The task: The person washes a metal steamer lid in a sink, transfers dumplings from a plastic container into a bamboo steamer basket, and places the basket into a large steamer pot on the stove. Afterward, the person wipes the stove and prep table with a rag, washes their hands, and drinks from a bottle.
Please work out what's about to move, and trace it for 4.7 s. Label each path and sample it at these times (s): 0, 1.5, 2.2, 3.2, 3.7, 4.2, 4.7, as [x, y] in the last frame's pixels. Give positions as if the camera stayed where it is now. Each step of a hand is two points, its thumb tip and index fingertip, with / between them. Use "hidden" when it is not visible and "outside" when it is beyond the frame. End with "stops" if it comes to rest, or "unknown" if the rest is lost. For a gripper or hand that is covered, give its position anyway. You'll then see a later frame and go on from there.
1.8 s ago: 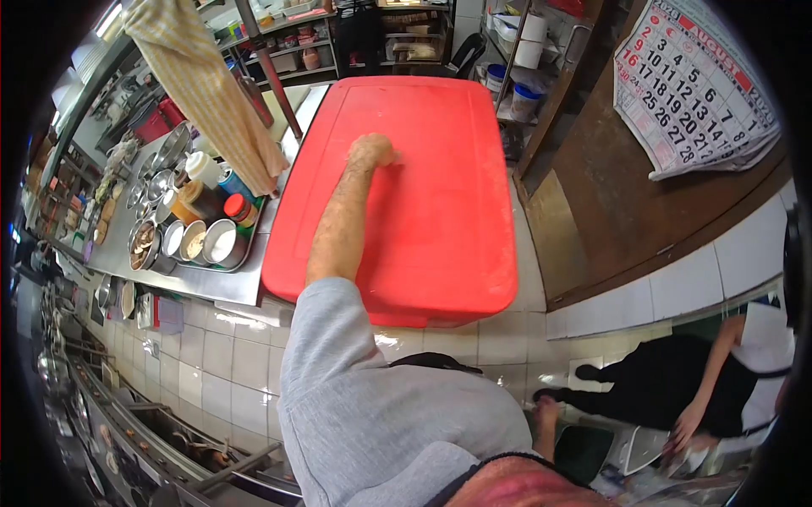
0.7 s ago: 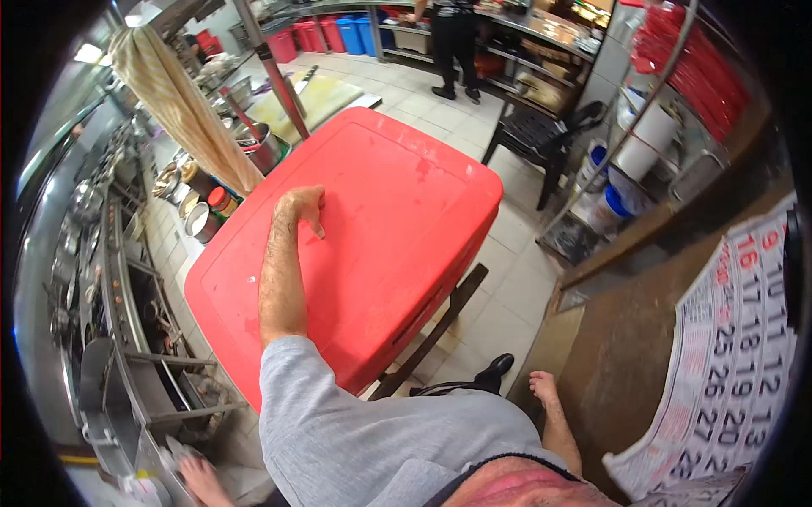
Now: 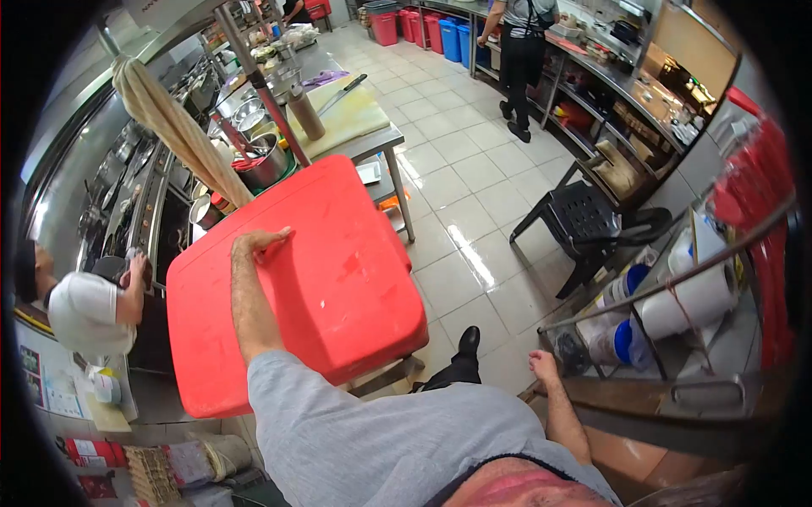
purple rag: hidden [327, 78] [327, 78] [327, 78] [327, 78] [324, 66] [302, 63]
left hand: [289, 243]/[268, 246] [361, 62]/[347, 66] [250, 7]/[239, 18] [244, 8]/[243, 10] [317, 42]/[312, 47] [323, 66]/[317, 68] [301, 62]/[297, 63]
right hand: [533, 360]/[530, 355] [528, 158]/[525, 159] [497, 132]/[496, 133] [434, 84]/[433, 87] [421, 83]/[419, 85] [377, 51]/[375, 54] [337, 46]/[336, 49]

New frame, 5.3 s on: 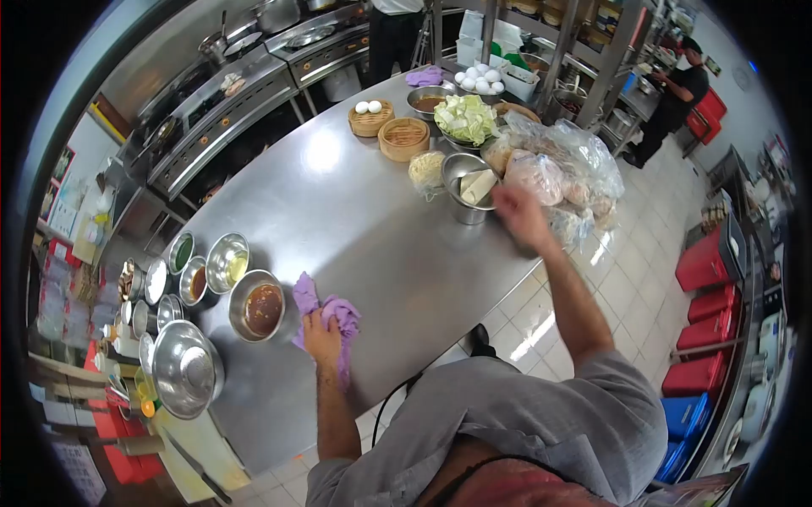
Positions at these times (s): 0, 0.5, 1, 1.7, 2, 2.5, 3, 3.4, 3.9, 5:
purple rag: [326, 322] [342, 327] [342, 327] [342, 327] [342, 327] [344, 329] [342, 324] [340, 328] [295, 369] [295, 374]
open bamboo steamer basket: [403, 138] [403, 138] [405, 135] [372, 187] [385, 239] [388, 250] stops
perforated metal steamer liner: hidden hidden hidden hidden hidden hidden [448, 106] [383, 250] stops
left hand: [332, 316]/[322, 308] [369, 271]/[360, 255] [414, 157]/[410, 141] [381, 203]/[364, 193] [396, 266]/[379, 259] [380, 323]/[353, 320] [375, 321]/[349, 315] [369, 339]/[345, 330] [315, 360]/[295, 357] [376, 392]/[361, 387]
right hand: [498, 202]/[495, 194] [519, 107]/[517, 101] [515, 119]/[507, 106] [517, 116]/[510, 107] [520, 104]/[521, 104] [523, 103]/[524, 100] [461, 93]/[454, 86] [398, 241]/[394, 229] [480, 113]/[482, 85] unknown

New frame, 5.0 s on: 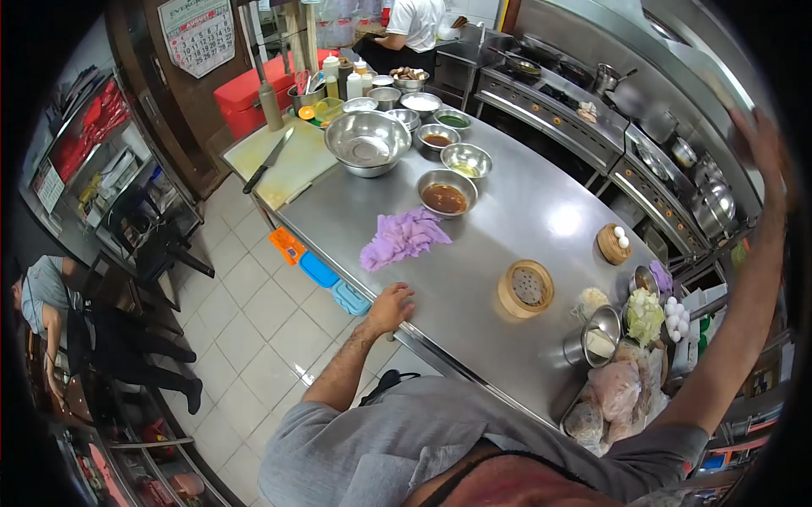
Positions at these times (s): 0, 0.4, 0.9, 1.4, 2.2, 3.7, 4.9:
purple rag: [402, 237] [402, 237] [361, 217] [370, 211] stops
clear plastic dumpling container: hidden hidden hidden [645, 290] [448, 323] [457, 299] [457, 299]
clear plastic lid with label: hidden hidden hidden [648, 284] [450, 319] [335, 186] [352, 217]
round pork dumpling: hidden hidden hidden hidden [484, 330] [487, 311] [487, 311]
round pork dumpling: hidden hidden hidden hidden [466, 327] [469, 309] [469, 309]
left hand: [410, 307]/[411, 293] [427, 279]/[433, 264] [406, 237]/[397, 220] [494, 282]/[526, 283] [404, 280]/[415, 283] [284, 222]/[287, 222] [292, 244]/[293, 245]

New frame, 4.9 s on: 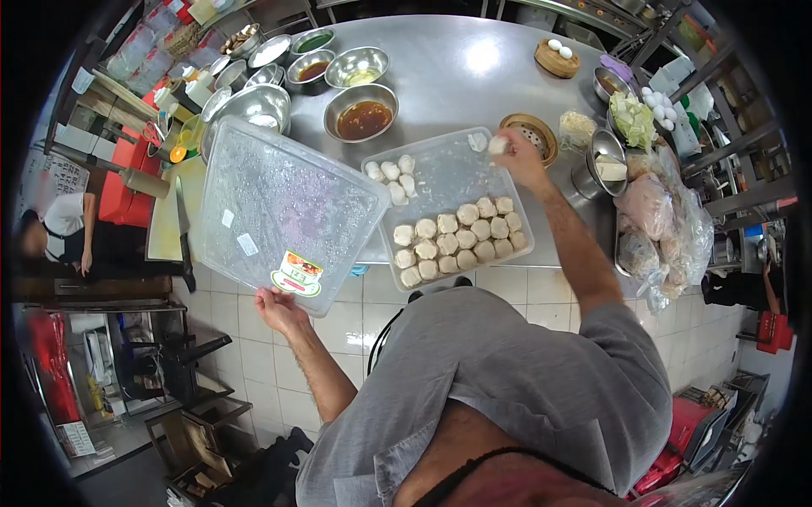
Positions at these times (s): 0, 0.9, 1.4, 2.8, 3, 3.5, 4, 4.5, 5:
clear plastic lid with label: [289, 214] [298, 232] [310, 223] [310, 222] [309, 224] [309, 223] [313, 218] stops
round pork dumpling: [499, 144] [523, 132] stops
round pork dumpling: [486, 207] [486, 207] [483, 207] [517, 139] stops
round pork dumpling: [467, 213] [467, 213] [467, 213] [467, 213] [467, 213] [467, 213] [464, 213] [470, 201] [542, 148]
left hand: [261, 289]/[264, 289] [276, 301]/[279, 302] [277, 292]/[278, 293] [277, 292]/[278, 292] [276, 292]/[278, 293] [274, 293]/[275, 293] [274, 286]/[276, 287] stops
right hand: [500, 159]/[497, 142] [522, 128]/[530, 115] [488, 215]/[469, 204] [525, 141]/[529, 128] [528, 140]/[526, 123] [533, 140]/[521, 120] [471, 221]/[458, 206] [470, 213]/[464, 200] [533, 160]/[538, 140]

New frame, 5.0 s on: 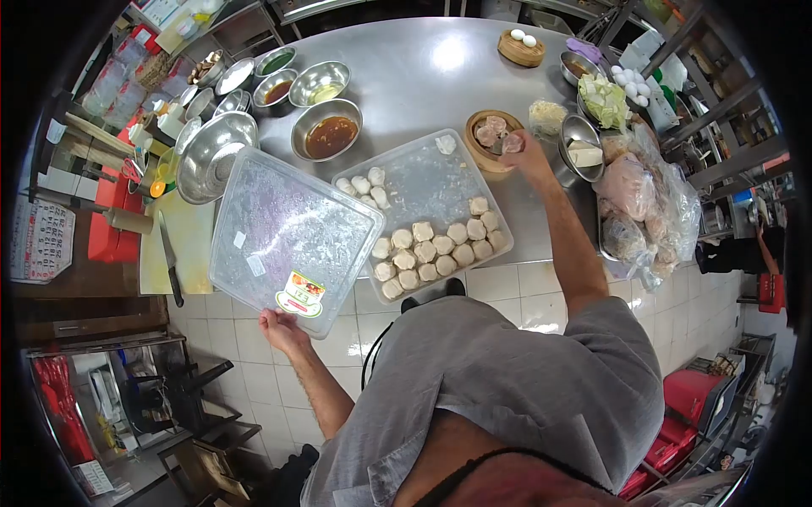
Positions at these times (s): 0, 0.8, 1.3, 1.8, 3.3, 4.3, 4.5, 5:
clear plastic lid with label: [293, 241] [293, 244] [293, 237] [295, 240] [305, 239] [422, 210] stops
round pork dumpling: [402, 238] [402, 238] [402, 238] [401, 238] [505, 140] [503, 147] stops
left hand: [265, 310]/[267, 311] [267, 314]/[270, 314] [263, 305]/[267, 306] [264, 311]/[266, 310] [271, 306]/[273, 306] [357, 244]/[355, 244] [359, 247]/[354, 246] [371, 264]/[366, 270]
right hand: [503, 156]/[506, 135] [506, 145]/[509, 120] [474, 207]/[465, 196] [416, 242]/[400, 226] [502, 149]/[508, 132] [489, 192]/[489, 193] [490, 194]/[489, 193] [493, 208]/[501, 217]

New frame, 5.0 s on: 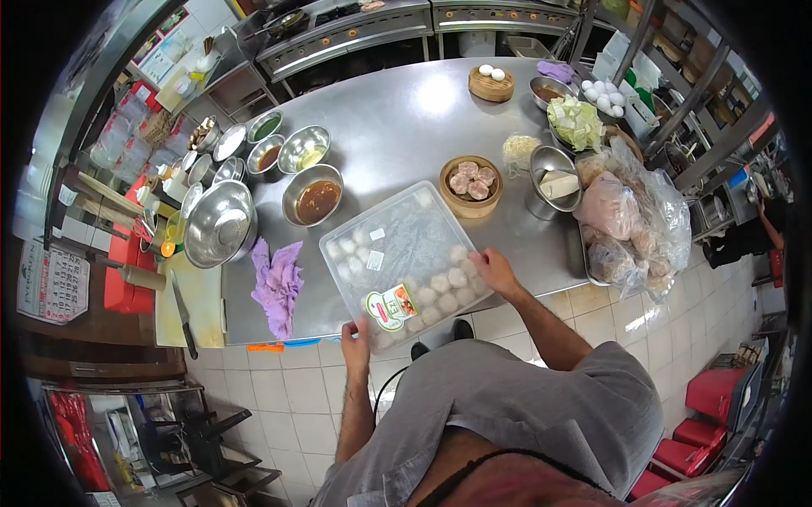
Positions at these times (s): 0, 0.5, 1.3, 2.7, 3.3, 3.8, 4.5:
open bamboo steamer basket: [471, 185] [471, 185] [471, 185] [471, 185] [471, 189] [473, 196] [540, 343]
clear plastic lid with label: [405, 264] [404, 280] hidden hidden hidden hidden hidden
round pork dumpling: [468, 170] [468, 170] [468, 170] [468, 170] [468, 170] [468, 170] [545, 329]
round pork dumpling: [459, 183] [459, 183] [459, 183] [459, 183] [459, 183] [459, 183] [531, 348]
round pork dumpling: [485, 176] [485, 176] [485, 176] [485, 176] [485, 176] [485, 176] [560, 337]
round pork dumpling: [477, 190] [477, 190] [477, 190] [477, 190] [477, 190] [477, 190] [548, 356]
left hand: [361, 319]/[359, 324] [345, 340]/[346, 334] unknown
right hand: [471, 255]/[482, 262] [475, 285]/[484, 289] unknown

